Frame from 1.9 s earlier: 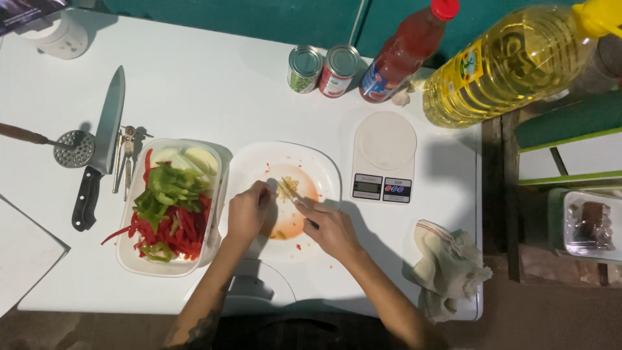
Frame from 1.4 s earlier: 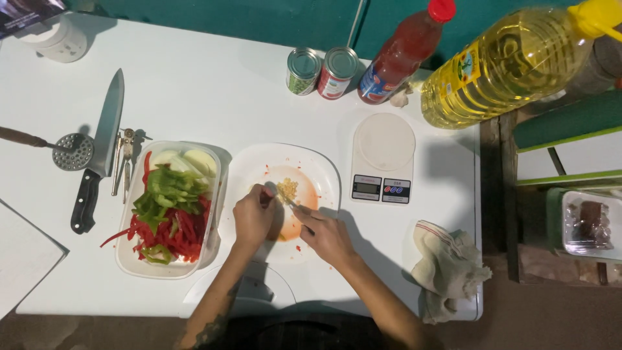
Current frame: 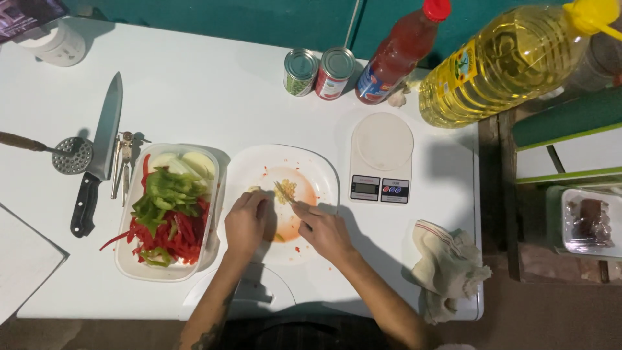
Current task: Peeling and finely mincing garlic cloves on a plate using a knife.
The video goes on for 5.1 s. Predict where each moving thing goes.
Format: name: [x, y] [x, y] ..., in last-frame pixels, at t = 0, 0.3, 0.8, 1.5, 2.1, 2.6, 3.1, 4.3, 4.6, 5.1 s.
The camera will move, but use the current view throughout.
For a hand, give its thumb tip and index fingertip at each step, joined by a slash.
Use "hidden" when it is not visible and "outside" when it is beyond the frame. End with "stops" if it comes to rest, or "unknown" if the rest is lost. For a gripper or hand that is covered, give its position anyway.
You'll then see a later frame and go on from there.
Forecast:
small paring knife: [290, 200] [293, 197] [297, 196] [301, 193] [305, 191] [294, 199] [290, 200] [291, 201] [292, 201] [292, 193]
left hand: [265, 202]/[267, 198] [264, 204]/[267, 196] [255, 197]/[257, 189] [251, 201]/[256, 188] [253, 210]/[258, 196] [256, 205]/[257, 202] [265, 213]/[270, 196] [252, 206]/[256, 192] [254, 206]/[258, 191] [263, 208]/[265, 185]
right hand: [304, 222]/[295, 205] [305, 220]/[297, 202] [306, 220]/[300, 202] [308, 214]/[304, 195] [311, 213]/[308, 195] [306, 220]/[300, 201] [302, 224]/[294, 208] [302, 225]/[294, 208] [303, 220]/[297, 205] [312, 211]/[300, 193]

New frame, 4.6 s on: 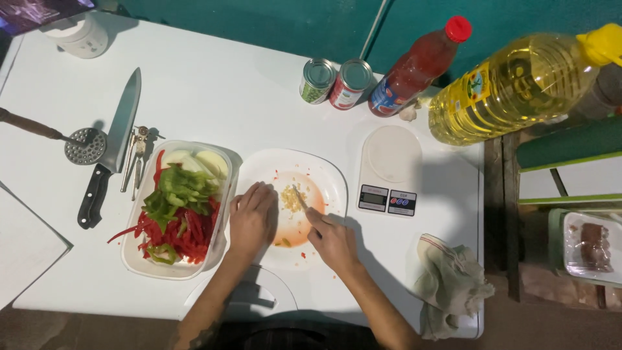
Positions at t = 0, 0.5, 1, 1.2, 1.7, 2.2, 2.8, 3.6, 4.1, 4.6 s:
small paring knife: [305, 206] [306, 199] [322, 200] [310, 200] [308, 199] [304, 204] [301, 202] [305, 198] stops
left hand: [267, 208]/[272, 193] [276, 210]/[281, 188] [277, 214]/[284, 184] [281, 213]/[283, 185] [280, 218]/[285, 188] [282, 214]/[289, 187] [282, 217]/[287, 184] [285, 221]/[283, 203] [287, 203]/[286, 193] [282, 199]/[288, 180]
right hand: [314, 227]/[309, 211] [323, 218]/[314, 200] [326, 223]/[322, 205] [319, 222]/[314, 205] [317, 222]/[311, 204] [313, 226]/[308, 208] [309, 226]/[305, 206] [312, 224]/[307, 206] stops

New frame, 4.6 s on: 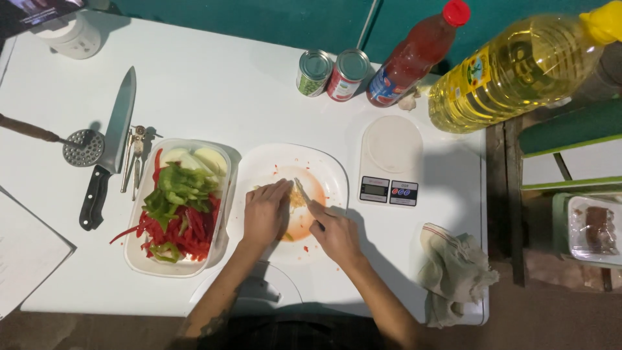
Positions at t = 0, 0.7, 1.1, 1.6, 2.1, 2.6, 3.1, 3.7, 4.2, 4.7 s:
left hand: [281, 201]/[287, 182] [262, 204]/[269, 190] [263, 208]/[269, 193] [260, 208]/[267, 189] [261, 208]/[267, 188] [260, 207]/[268, 188] [258, 211]/[265, 187] [260, 215]/[267, 192] [262, 211]/[268, 196] [262, 212]/[269, 197]
right hand: [316, 222]/[311, 204] [318, 225]/[313, 209] [317, 226]/[311, 210] [315, 225]/[310, 207] [310, 223]/[304, 205] [305, 235]/[300, 215] [315, 234]/[308, 216] [315, 228]/[308, 211] [318, 224]/[311, 208] [322, 217]/[317, 201]

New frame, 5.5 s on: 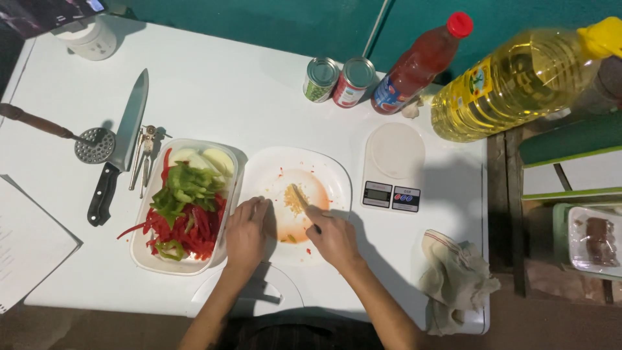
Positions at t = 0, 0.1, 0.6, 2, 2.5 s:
small paring knife: [305, 204] [306, 206] [302, 202] [311, 206] [305, 217]
right hand: [314, 226]/[310, 210] [313, 228]/[309, 209] [310, 225]/[306, 205] [319, 225]/[316, 206] [327, 230]/[315, 213]

